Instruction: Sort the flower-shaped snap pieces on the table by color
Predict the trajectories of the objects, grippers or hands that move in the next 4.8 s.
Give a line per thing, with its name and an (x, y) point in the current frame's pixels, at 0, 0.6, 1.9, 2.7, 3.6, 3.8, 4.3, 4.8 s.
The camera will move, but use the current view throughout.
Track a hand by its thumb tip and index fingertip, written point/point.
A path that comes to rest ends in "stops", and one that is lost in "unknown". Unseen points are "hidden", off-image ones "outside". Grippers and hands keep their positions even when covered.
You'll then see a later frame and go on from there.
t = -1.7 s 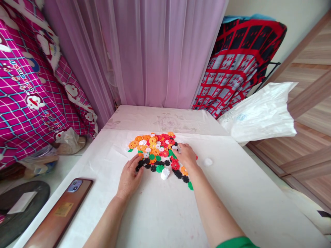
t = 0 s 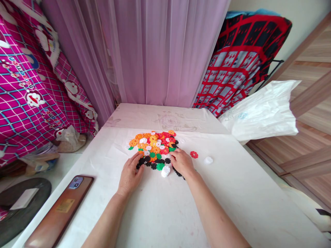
stack of white flower pieces: (165, 172) (165, 172) (165, 172) (165, 172) (166, 170) (165, 170) (179, 165) (218, 166)
white flower piece: hidden (169, 155) (174, 162) (167, 168) hidden hidden hidden hidden
right hand: (172, 156)/(169, 155) (167, 155)/(169, 155) (177, 164)/(173, 162) (175, 170)/(173, 173) (166, 176)/(168, 158) (166, 174)/(167, 158) (178, 171)/(182, 154) (214, 169)/(223, 158)

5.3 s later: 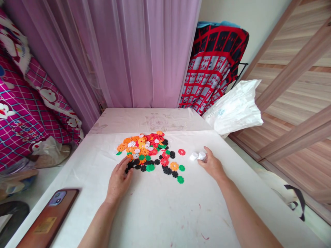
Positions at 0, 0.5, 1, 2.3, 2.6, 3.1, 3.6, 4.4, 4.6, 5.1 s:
pile of colorful flower pieces: (147, 150) (147, 150) (147, 150) (145, 154) (147, 159) (148, 164) (147, 166) (151, 164) stops
white flower piece: hidden hidden hidden hidden hidden hidden hidden (127, 171) (118, 168) (105, 161)
left hand: (131, 168)/(131, 158) (131, 168)/(132, 158) (131, 168)/(131, 158) (125, 165)/(125, 157) (128, 151)/(122, 144) (136, 138)/(135, 134) (142, 160)/(143, 151) (130, 174)/(130, 163) (115, 173)/(117, 164) (106, 162)/(107, 157)
right hand: (199, 159)/(204, 148) (199, 159)/(200, 148) (203, 160)/(204, 150) (133, 160)/(133, 150) (148, 165)/(146, 155) (155, 135)/(157, 132) (150, 154)/(145, 151) (161, 175)/(155, 172) (154, 179)/(149, 172) (154, 172)/(153, 170)

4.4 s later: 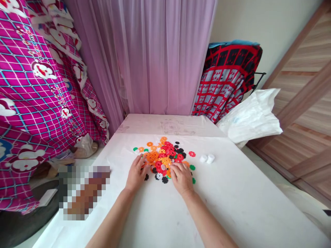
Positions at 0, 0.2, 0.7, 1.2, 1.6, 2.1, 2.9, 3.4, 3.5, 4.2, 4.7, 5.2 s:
pile of colorful flower pieces: (163, 159) (162, 158) (162, 159) (162, 156) (160, 154) stops
white flower piece: (144, 162) (137, 159) (128, 153) (130, 152) hidden hidden hidden hidden hidden hidden hidden hidden
white flower piece: hidden hidden hidden hidden (163, 154) (163, 154) (166, 156) (161, 169) (160, 170) (160, 170) hidden hidden
white flower piece: hidden hidden hidden hidden hidden hidden hidden hidden (162, 161) (165, 159) (161, 170) (161, 169)
left hand: (146, 164)/(146, 156) (135, 162)/(136, 156) (129, 153)/(129, 150) (130, 154)/(131, 150) (143, 166)/(139, 155) (156, 161)/(151, 150) (133, 154)/(133, 150) stops
right hand: (172, 168)/(167, 166) (166, 171)/(162, 165) (166, 166)/(165, 165) (154, 179)/(151, 169) (167, 153)/(165, 150) (167, 157)/(166, 151) (165, 156)/(166, 154) (161, 168)/(162, 165) (164, 164)/(164, 161) (166, 160)/(166, 159) (161, 171)/(162, 167) (162, 170)/(162, 167)

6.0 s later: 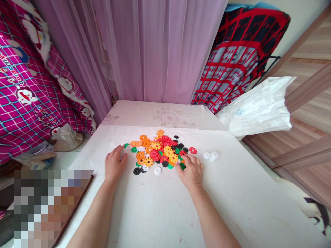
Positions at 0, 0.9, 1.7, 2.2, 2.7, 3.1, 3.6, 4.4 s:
white flower piece: hidden (179, 160) (182, 160) (182, 160) (158, 170) stops
right hand: (179, 163)/(180, 158) (178, 162)/(179, 158) (181, 162)/(183, 157) (182, 162)/(183, 160) (160, 172)/(160, 167) (158, 173)/(159, 168) (171, 161)/(170, 158) (177, 155)/(176, 154)

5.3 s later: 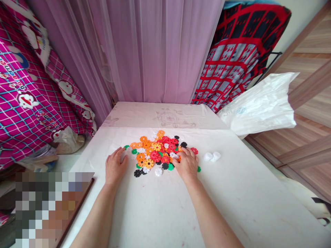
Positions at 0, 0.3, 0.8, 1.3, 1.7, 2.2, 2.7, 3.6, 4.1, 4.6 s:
white flower piece: (176, 158) (168, 159) (159, 169) (159, 171) (159, 171) (159, 171) (159, 171) hidden hidden hidden
white flower piece: hidden hidden (172, 155) (172, 155) (172, 155) (174, 156) (174, 157) (159, 170) stops
right hand: (176, 157)/(176, 156) (169, 160)/(168, 157) (160, 172)/(159, 169) (160, 173)/(159, 171) (173, 156)/(175, 154) (174, 156)/(177, 155) (173, 157)/(175, 154) (161, 173)/(160, 171) (166, 162)/(163, 160) (171, 156)/(169, 158)

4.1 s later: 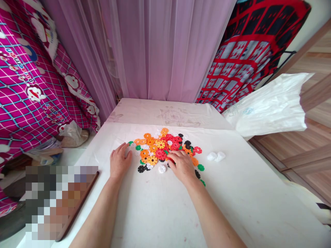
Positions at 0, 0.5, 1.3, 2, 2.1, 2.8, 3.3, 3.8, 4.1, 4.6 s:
white flower piece: hidden hidden (170, 150) (163, 167) (163, 166) (162, 168) (162, 168) (162, 168) hidden hidden
white flower piece: (170, 143) (170, 143) (170, 143) (170, 143) (170, 143) (170, 143) (170, 142) (172, 140) (165, 165) (162, 166)
right hand: (169, 160)/(166, 157) (174, 154)/(172, 156) (170, 154)/(169, 151) (166, 170)/(166, 167) (166, 170)/(166, 166) (173, 167)/(169, 169) (169, 144)/(171, 143) (172, 142)/(172, 141) (166, 168)/(164, 165) (165, 170)/(164, 166)

